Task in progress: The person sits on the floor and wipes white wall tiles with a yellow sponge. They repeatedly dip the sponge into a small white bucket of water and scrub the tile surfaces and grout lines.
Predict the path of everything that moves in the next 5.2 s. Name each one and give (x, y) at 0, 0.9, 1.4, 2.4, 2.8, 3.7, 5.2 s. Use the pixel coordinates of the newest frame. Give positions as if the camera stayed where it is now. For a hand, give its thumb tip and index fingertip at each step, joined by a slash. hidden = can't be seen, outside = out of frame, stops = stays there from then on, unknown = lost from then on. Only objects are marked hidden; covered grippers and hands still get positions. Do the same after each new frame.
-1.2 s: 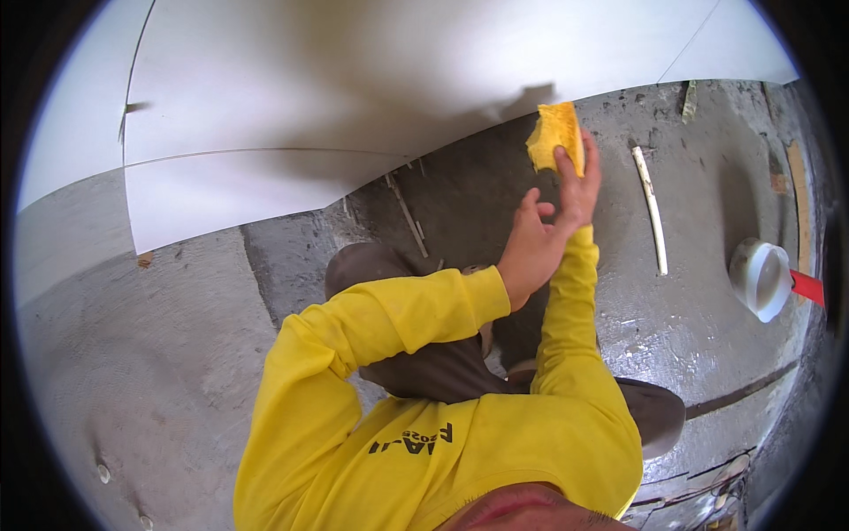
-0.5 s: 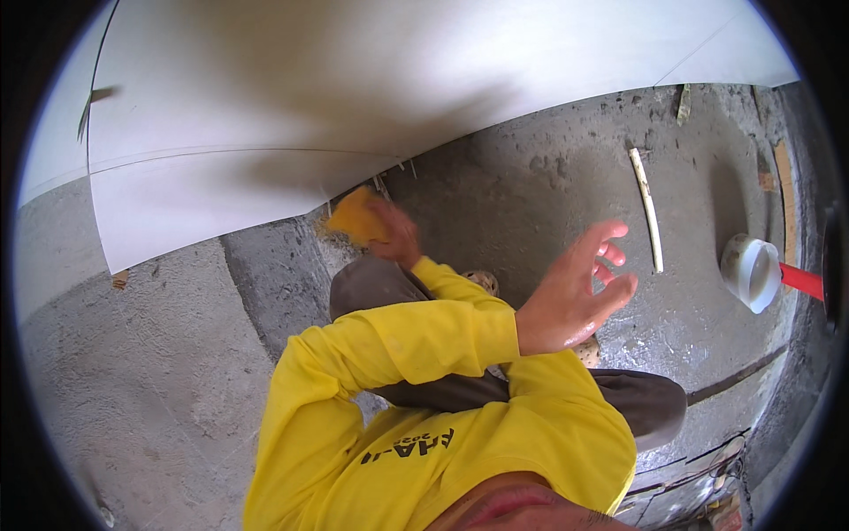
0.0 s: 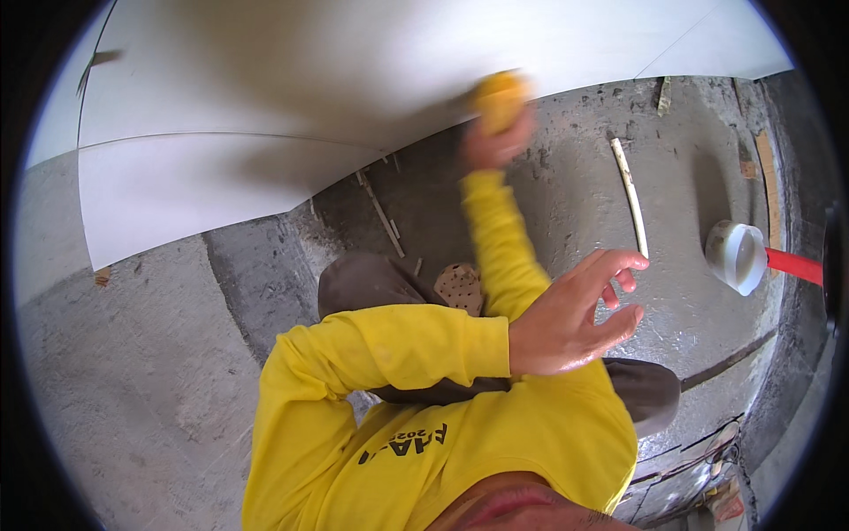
yellow sponge: (500, 100) (485, 113) (606, 86) (376, 168) (275, 118) (414, 160) (179, 162)
left hand: (638, 321)/(644, 263) (631, 350)/(650, 305) (641, 369)/(662, 323) (640, 405)/(673, 345) (629, 445)/(681, 388) (68, 132)/(70, 137) (46, 269)/(54, 245)
right hand: (483, 112)/(520, 103) (491, 130)/(506, 113) (590, 94)/(616, 93) (381, 191)/(381, 155) (315, 137)/(258, 120) (425, 176)/(430, 135) (166, 154)/(183, 124)

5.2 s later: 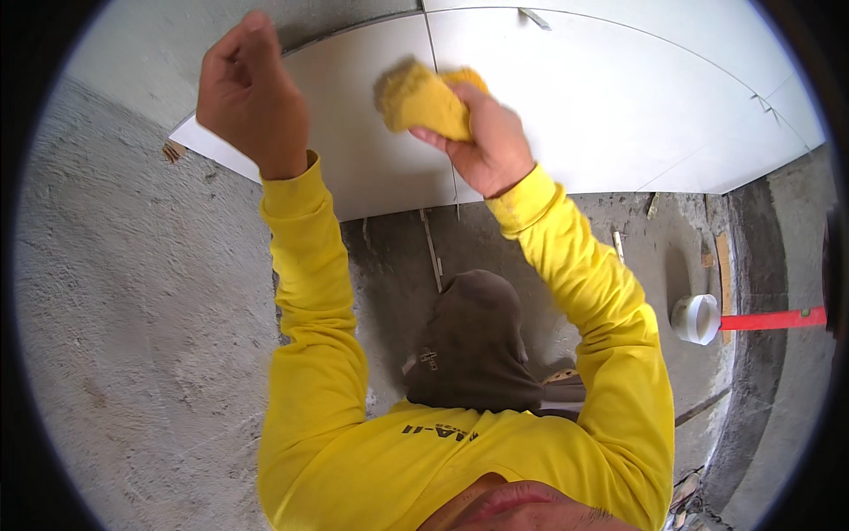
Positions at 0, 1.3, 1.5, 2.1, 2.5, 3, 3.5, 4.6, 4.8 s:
yellow sponge: (427, 102) (416, 164) (378, 95) (423, 242) (431, 263) (373, 123) (533, 94) (421, 144) (578, 164)
left hand: (255, 24)/(263, 28) (414, 260)/(417, 262) (413, 266)/(416, 268) (417, 256)/(431, 253) (418, 263)/(410, 258) (424, 285)/(394, 251) (471, 308)/(439, 262) (466, 297)/(439, 251) (478, 295)/(457, 250)
right hand: (445, 90)/(440, 82) (403, 172)/(418, 158) (344, 124)/(369, 92) (433, 256)/(440, 232) (432, 260)/(436, 238) (362, 160)/(382, 117) (498, 114)/(560, 95) (429, 178)/(445, 132) (571, 194)/(602, 156)

